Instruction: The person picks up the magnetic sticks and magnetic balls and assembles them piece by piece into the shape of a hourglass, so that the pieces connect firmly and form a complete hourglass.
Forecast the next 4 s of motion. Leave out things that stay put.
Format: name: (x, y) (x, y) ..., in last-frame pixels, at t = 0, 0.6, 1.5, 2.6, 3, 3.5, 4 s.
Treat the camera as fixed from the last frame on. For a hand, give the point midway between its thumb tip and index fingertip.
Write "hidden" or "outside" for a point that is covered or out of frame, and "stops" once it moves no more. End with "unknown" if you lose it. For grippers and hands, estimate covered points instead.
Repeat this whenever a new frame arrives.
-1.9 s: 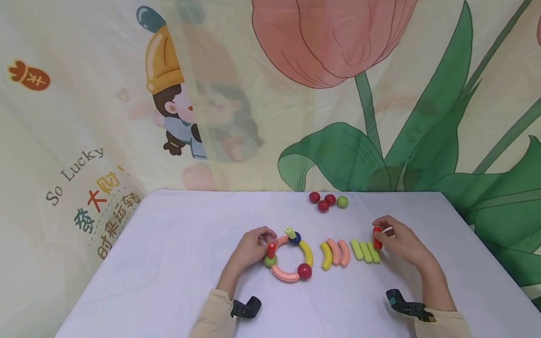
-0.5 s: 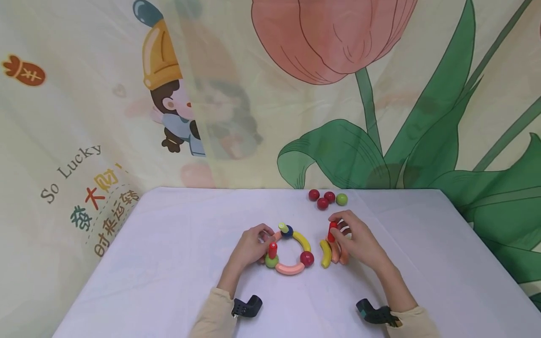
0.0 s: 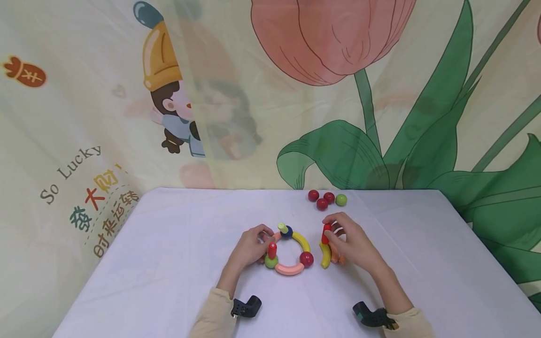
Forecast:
red magnetic stick: (326, 234) (317, 240) (310, 245) stops
right hand: (323, 230) (315, 236) (307, 245) (306, 247) (311, 242) (325, 230) (341, 220)

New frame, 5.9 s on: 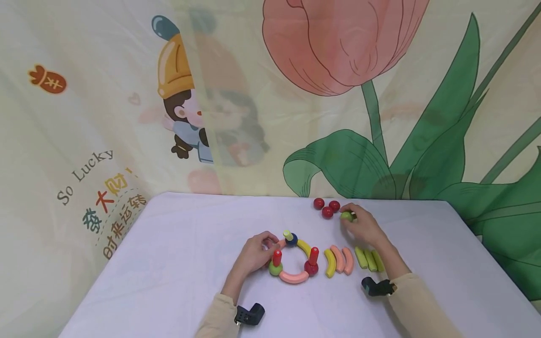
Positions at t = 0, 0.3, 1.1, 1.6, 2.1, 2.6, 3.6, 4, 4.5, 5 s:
green magnetic ball: (347, 217) (344, 220) (332, 228) (324, 234) (318, 242) (320, 241) (306, 243) (296, 246) stops
left hand: (278, 245) (278, 245) (278, 246) (278, 245) (278, 246) (272, 249) (280, 262) (282, 262) (282, 243) (293, 245)
right hand: (341, 216) (339, 219) (325, 226) (317, 232) (311, 241) (315, 244) (303, 245) (295, 248) stops

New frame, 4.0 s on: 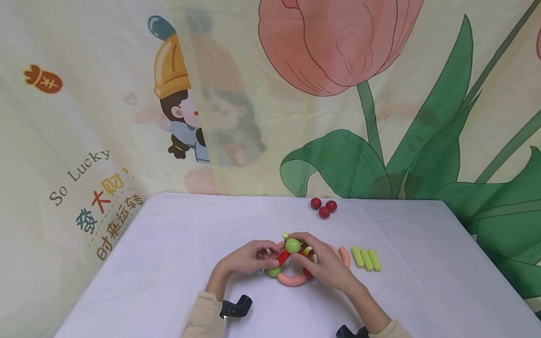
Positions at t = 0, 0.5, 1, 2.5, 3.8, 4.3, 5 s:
left hand: (278, 262) (279, 243) (290, 245) (280, 248) unknown
right hand: (291, 248) (290, 250) (291, 250) (312, 246) (349, 242) (364, 244) (370, 257)

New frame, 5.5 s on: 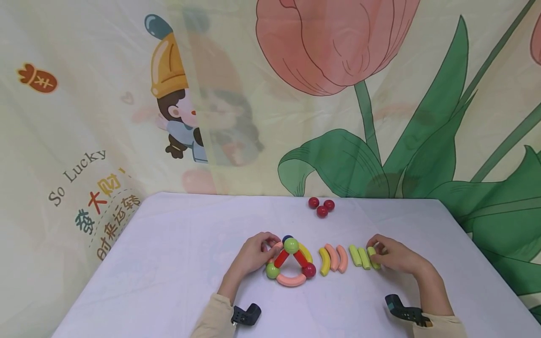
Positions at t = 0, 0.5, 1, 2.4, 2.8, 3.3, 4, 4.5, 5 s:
lime green magnetic stick: (374, 257) (375, 252) (367, 243) (328, 229) (318, 230) (310, 231) (303, 233) (293, 234) (292, 233)
right hand: (369, 255) (370, 248) (363, 238) (330, 225) (321, 227) (313, 229) (306, 230) (330, 227) (353, 238)

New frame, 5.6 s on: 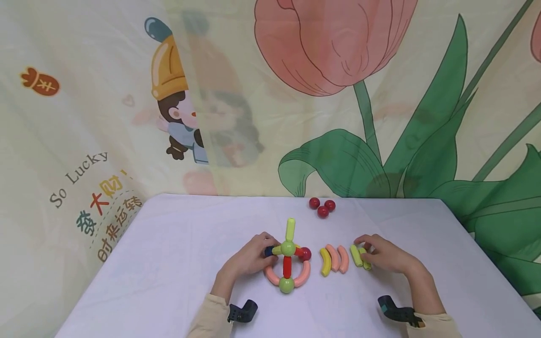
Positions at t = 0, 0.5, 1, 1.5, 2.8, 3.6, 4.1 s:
lime green magnetic stick: (365, 258) (366, 258) (365, 254) (361, 245) (335, 233) (319, 230) (310, 228)
left hand: (278, 255) (270, 262) (275, 249) stops
right hand: (357, 253) (360, 254) (360, 251) (357, 241) (335, 226) (321, 225) (313, 224)

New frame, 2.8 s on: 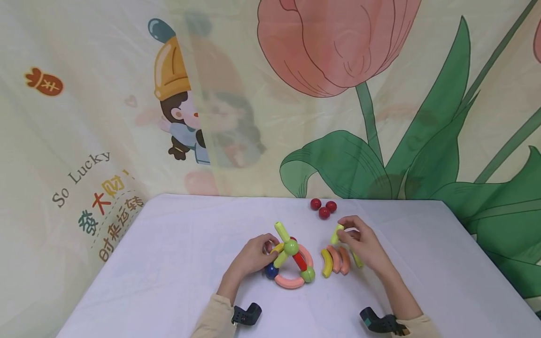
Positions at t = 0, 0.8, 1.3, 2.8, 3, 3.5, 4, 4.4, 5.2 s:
lime green magnetic stick: (336, 234) (320, 231) (312, 229) (297, 230) stops
left hand: (277, 251) (278, 250) (278, 250) (295, 248) stops
right hand: (336, 227) (322, 226) (315, 225) (299, 229) (298, 229) (297, 229) (303, 227) (316, 223) (322, 210)

